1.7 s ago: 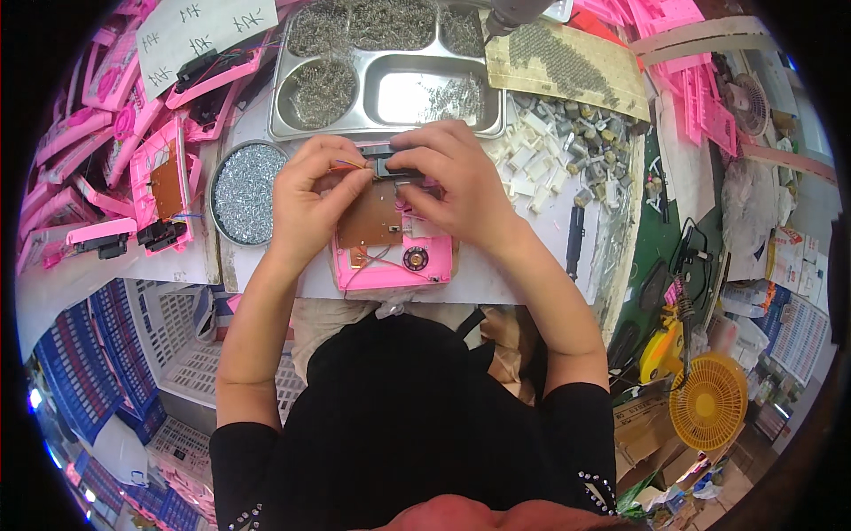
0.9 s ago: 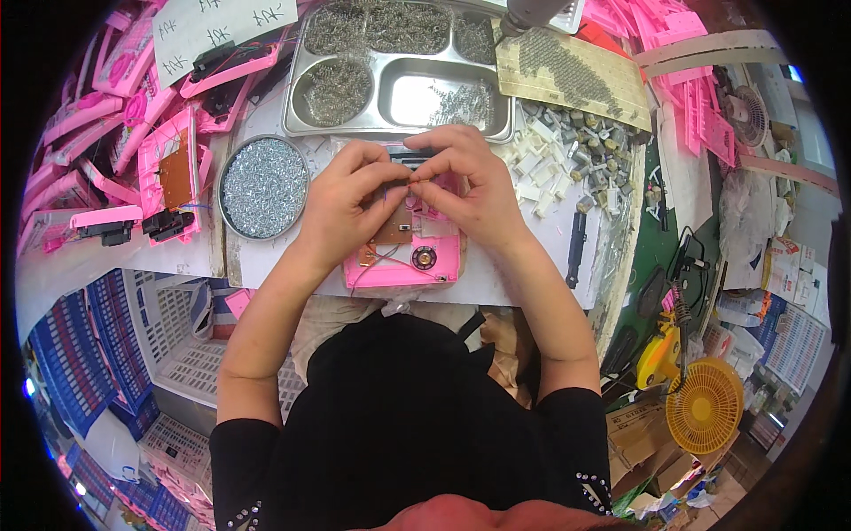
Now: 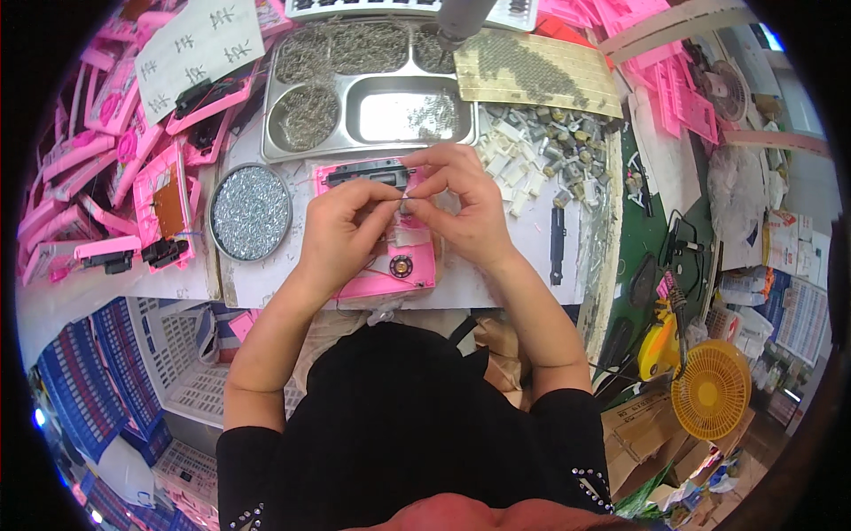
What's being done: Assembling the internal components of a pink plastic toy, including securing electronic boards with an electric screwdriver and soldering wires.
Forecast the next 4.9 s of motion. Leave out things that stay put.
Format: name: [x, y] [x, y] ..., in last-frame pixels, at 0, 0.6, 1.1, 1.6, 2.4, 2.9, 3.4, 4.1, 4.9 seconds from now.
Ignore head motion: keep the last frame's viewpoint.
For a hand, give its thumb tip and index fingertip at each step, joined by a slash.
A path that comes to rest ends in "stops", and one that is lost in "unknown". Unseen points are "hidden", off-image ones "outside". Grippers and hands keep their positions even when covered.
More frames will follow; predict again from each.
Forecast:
black soldering iron: [679, 320] [679, 320] [652, 335] [488, 271] [478, 273] [489, 271] [488, 264] [480, 260] [492, 259]
left hand: [393, 205]/[398, 198] [384, 215]/[385, 213] [397, 220]/[393, 212] [402, 223]/[401, 214] [403, 223]/[400, 214] [404, 223]/[401, 215] [407, 216]/[404, 211] stops
right hand: [414, 206]/[420, 198] [660, 333]/[667, 329] [654, 355]/[660, 347] [460, 280]/[477, 259] [457, 277]/[471, 262] [467, 276]/[482, 260] [463, 267]/[478, 250] [458, 267]/[473, 248] [467, 264]/[483, 245]

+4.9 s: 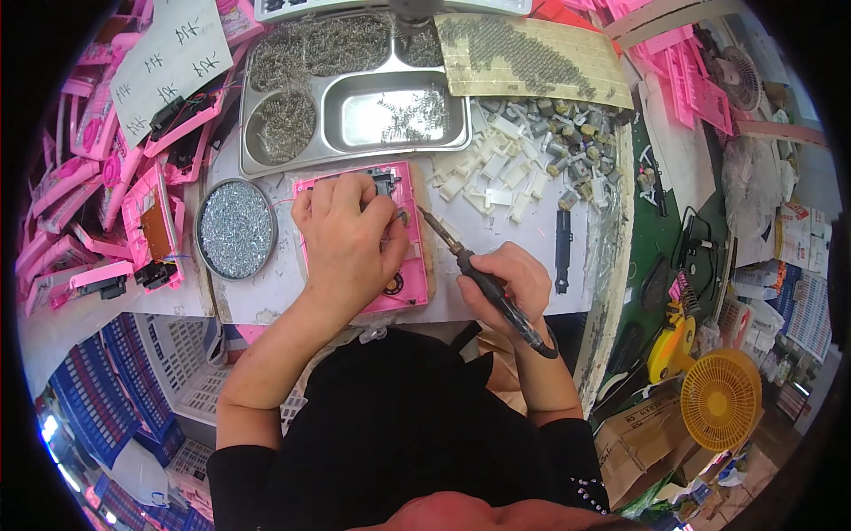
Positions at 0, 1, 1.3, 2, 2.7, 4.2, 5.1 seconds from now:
black soldering iron: [481, 277] [481, 264] [477, 265] [352, 221] [412, 201] [378, 212] [369, 201]
left hand: [393, 226]/[386, 222] [305, 239]/[316, 217] [312, 240]/[337, 227] [334, 239]/[334, 232] [351, 211]/[353, 203] [345, 199]/[350, 198] [328, 163]/[330, 161]
right hand: [459, 276]/[475, 258] [457, 267]/[476, 246] [457, 265]/[477, 244] [343, 226]/[323, 187] [377, 220]/[388, 158] [366, 208]/[364, 174] [355, 203]/[352, 167]

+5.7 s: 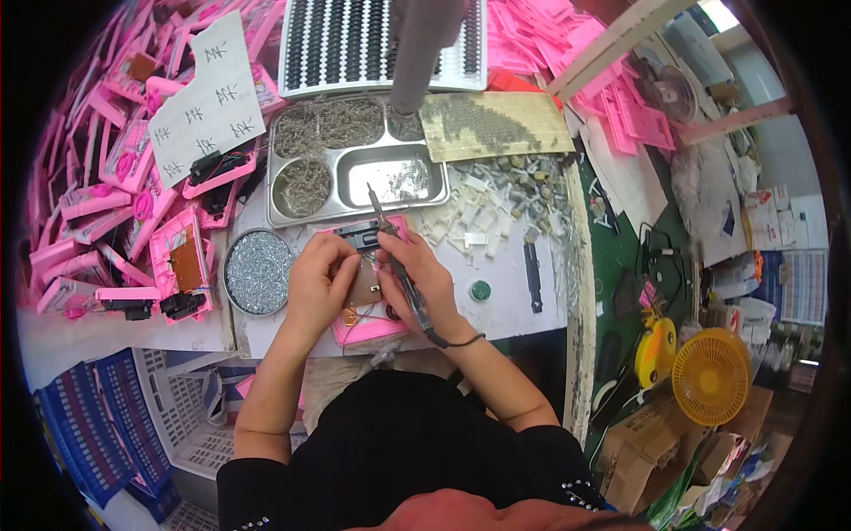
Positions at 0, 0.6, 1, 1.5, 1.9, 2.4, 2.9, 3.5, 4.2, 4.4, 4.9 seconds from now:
black soldering iron: [398, 269] [452, 285] [438, 301] [433, 299] [433, 298] [442, 298] [437, 295] [431, 292] [432, 292] [435, 295] [444, 297]
right hand: [385, 270]/[382, 235] [434, 287]/[434, 267] [424, 299]/[419, 284] [419, 297]/[416, 283] [420, 296]/[414, 283] [427, 294]/[422, 282] [424, 291]/[417, 281] [420, 287]/[413, 277] [420, 287]/[413, 276] [421, 290]/[417, 278] [430, 289]/[426, 280]

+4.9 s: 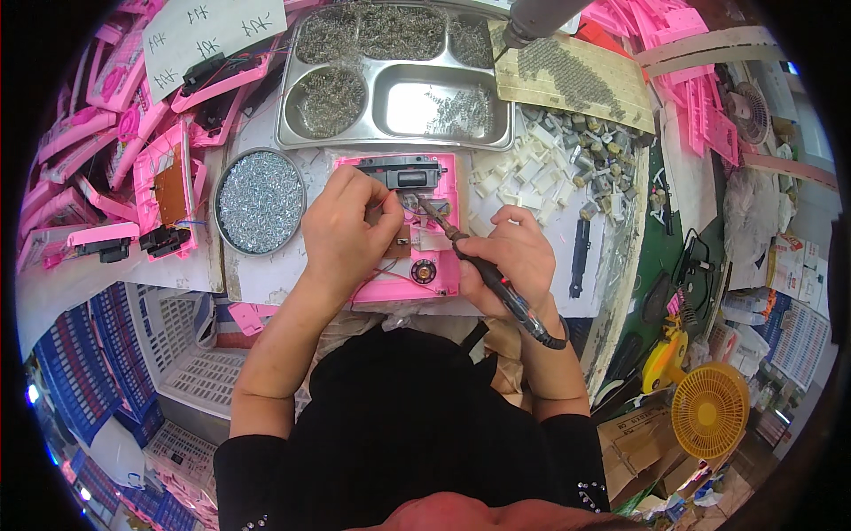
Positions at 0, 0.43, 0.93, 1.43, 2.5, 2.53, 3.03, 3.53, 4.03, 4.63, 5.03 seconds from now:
black soldering iron: [483, 268] [492, 266] [550, 290] [534, 274] [466, 238] [466, 238] [485, 257] [462, 245] [515, 282] [467, 263] [467, 256]
left hand: [390, 197]/[381, 201] [390, 200]/[379, 203] [408, 282]/[413, 268] [415, 239]/[421, 229] [414, 240]/[416, 230] [415, 240]/[416, 230] [415, 245]/[418, 234] [417, 244]/[422, 232] [411, 255]/[413, 247] [413, 245]/[417, 235] [416, 248]/[419, 239]
right hand: [465, 254]/[465, 244] [473, 258]/[475, 244] [537, 291]/[547, 270] [505, 278]/[525, 255] [437, 240]/[455, 201] [437, 242]/[455, 203] [454, 257]/[473, 221] [441, 250]/[453, 211] [481, 289]/[493, 261] [432, 268]/[448, 238] [437, 263]/[457, 230]

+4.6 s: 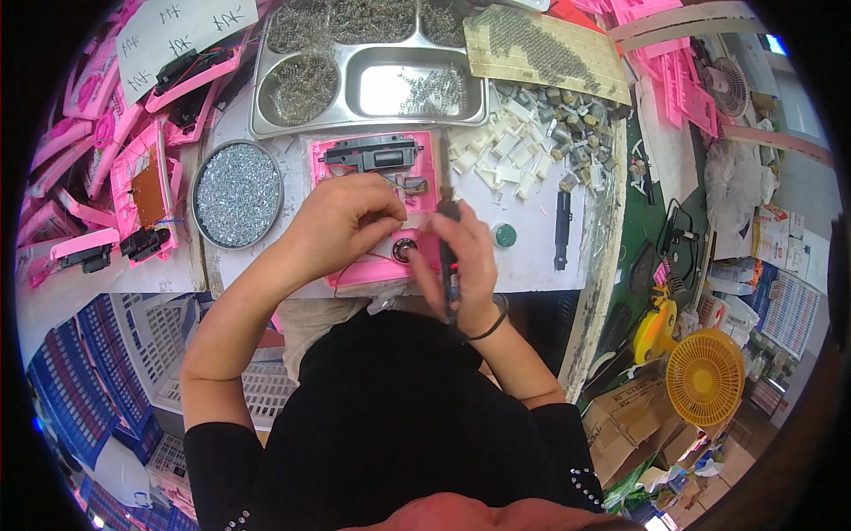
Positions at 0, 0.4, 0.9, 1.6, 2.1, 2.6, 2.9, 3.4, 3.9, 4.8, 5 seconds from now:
black soldering iron: [448, 239] [448, 230] [499, 251] [486, 247] [495, 247] [507, 251] [501, 254] [499, 257] [507, 261] [705, 339] [679, 313]
left hand: [392, 225]/[396, 215] [396, 228]/[398, 219] [395, 237]/[394, 225] [394, 237]/[394, 227] [394, 236]/[393, 225] [391, 244]/[395, 234] [387, 244]/[393, 233] [389, 248]/[389, 239] [388, 248]/[391, 238] [379, 235]/[383, 227] [378, 236]/[391, 218]
right hand: [414, 248]/[427, 214] [419, 242]/[436, 206] [492, 265]/[483, 253] [473, 261]/[465, 252] [493, 261]/[485, 251] [493, 267]/[486, 258] [488, 269]/[479, 260] [482, 270]/[474, 261] [495, 275]/[491, 262] [682, 305]/[682, 304] [659, 306]/[654, 295]

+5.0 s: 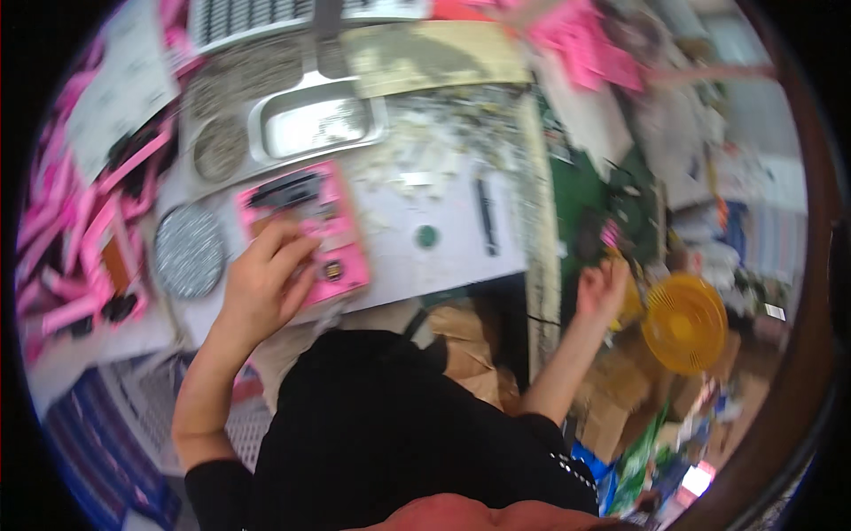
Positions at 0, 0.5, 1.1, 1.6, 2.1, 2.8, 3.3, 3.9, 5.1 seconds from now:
left hand: [307, 265]/[312, 246] [283, 263]/[283, 246] [316, 239]/[325, 220] [310, 265]/[320, 247] [306, 284]/[319, 262] [302, 290]/[315, 261] [302, 284]/[320, 261] [303, 292]/[317, 267] [299, 298]/[320, 271]
right hand: [615, 264]/[608, 255] [339, 295]/[330, 258] [358, 219]/[356, 206] [337, 218]/[351, 209] stops

